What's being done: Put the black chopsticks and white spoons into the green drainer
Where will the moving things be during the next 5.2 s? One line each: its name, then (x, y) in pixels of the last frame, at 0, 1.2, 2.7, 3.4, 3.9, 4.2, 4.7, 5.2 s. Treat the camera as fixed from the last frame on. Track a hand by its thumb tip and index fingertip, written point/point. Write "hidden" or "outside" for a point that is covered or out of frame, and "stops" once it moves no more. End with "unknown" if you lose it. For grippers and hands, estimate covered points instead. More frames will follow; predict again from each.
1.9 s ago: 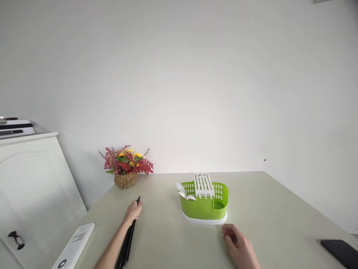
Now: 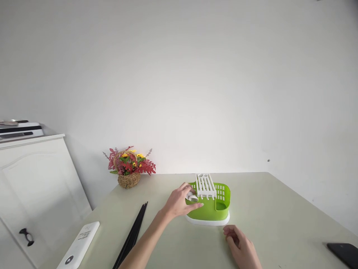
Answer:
green drainer: (209, 202) (209, 202) (209, 202) (209, 202) (209, 202) (209, 202) (207, 203) (174, 187)
bunch of white spoons: (191, 196) (188, 184) (150, 234) stops
left hand: (202, 206)/(197, 196) (196, 171)/(188, 172) (164, 217)/(157, 219) (167, 211)/(162, 216) (161, 198)/(159, 202) (174, 184)/(177, 186) (217, 196)/(214, 185) (173, 178)/(171, 170)

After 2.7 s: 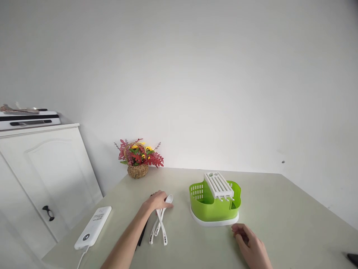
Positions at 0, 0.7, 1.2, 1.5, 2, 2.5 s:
green drainer: (215, 202) (215, 202) (215, 202) (215, 202) (217, 197) (182, 180)
left hand: (171, 207)/(165, 208) (174, 202)/(169, 206) (169, 189)/(167, 192) (184, 176)/(186, 179) (228, 191)/(224, 180) (182, 171)/(180, 163)

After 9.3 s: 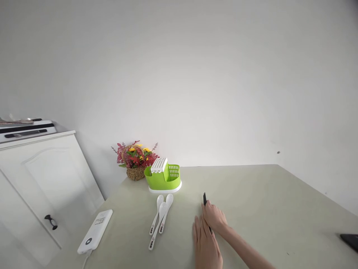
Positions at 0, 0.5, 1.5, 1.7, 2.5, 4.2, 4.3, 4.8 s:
bunch of black chopsticks: (209, 223) (207, 221) (209, 232) stops
bunch of white spoons: (161, 217) (161, 217) (162, 212) (162, 212) (164, 210) (237, 223) (237, 223) (237, 232)
left hand: (209, 236)/(206, 217) (217, 235)/(208, 217) (162, 218)/(151, 211) (164, 222)/(151, 214) (159, 223)/(163, 214) unknown
right hand: (200, 212)/(203, 209) (212, 214)/(207, 202) (234, 225)/(230, 217) (233, 228)/(229, 220) (233, 227)/(229, 221) (242, 209)/(235, 204) (243, 209)/(236, 204) (250, 209)/(245, 205)

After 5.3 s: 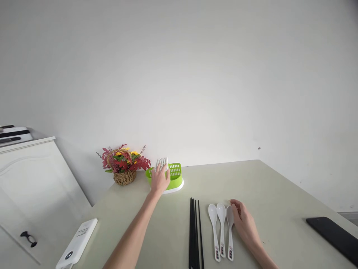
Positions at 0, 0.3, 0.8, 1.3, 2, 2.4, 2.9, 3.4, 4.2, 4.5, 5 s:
green drainer: (166, 178) (193, 177) (207, 180) stops
pair of black chopsticks: hidden hidden hidden hidden (189, 223) (184, 217) (179, 207) (184, 204) (185, 202) (191, 158) (194, 167)
left hand: (169, 170)/(168, 164) (199, 170)/(198, 164) (206, 173)/(208, 164) (190, 214)/(189, 219) (189, 223)/(186, 230) (178, 225)/(180, 226) (173, 213)/(176, 216) (185, 205)/(186, 207) (186, 215)/(187, 220) (182, 212)/(182, 224) (182, 211)/(181, 225)
right hand: (233, 206)/(231, 203) (233, 206)/(231, 203) (233, 207)/(231, 203) (231, 208)/(231, 205) (231, 209)/(230, 207) (232, 210)/(232, 206) (232, 210)/(232, 206) (207, 190)/(204, 186) (180, 180)/(186, 187) (192, 141)/(197, 149) (189, 151)/(194, 155)

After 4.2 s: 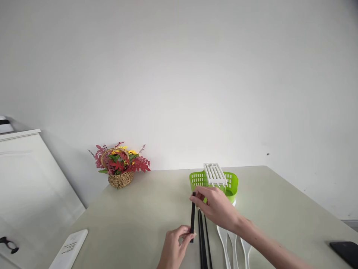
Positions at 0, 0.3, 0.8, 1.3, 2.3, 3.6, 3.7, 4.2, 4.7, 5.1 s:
pair of black chopsticks: (193, 217) (203, 166) (201, 173) stops
pair of black chopsticks: (202, 241) (202, 241) (202, 241) (202, 241) (169, 224) (202, 178) (206, 161) (199, 174) (199, 171) (199, 171)
left hand: (194, 232)/(195, 238) (188, 227)/(188, 241) (188, 226)/(186, 242) (192, 231)/(189, 243) (165, 241)/(167, 243) (192, 231)/(190, 231) (188, 225)/(187, 228) (187, 225)/(186, 236) (186, 224)/(185, 236) (203, 242)/(198, 249)
right hand: (191, 194)/(198, 203) (206, 147)/(211, 156) (197, 155)/(202, 160) (201, 155)/(203, 151) (217, 252)/(205, 246) (210, 157)/(214, 163) (213, 143)/(218, 149) (196, 157)/(201, 162) (200, 155)/(198, 152) (215, 206)/(212, 209)

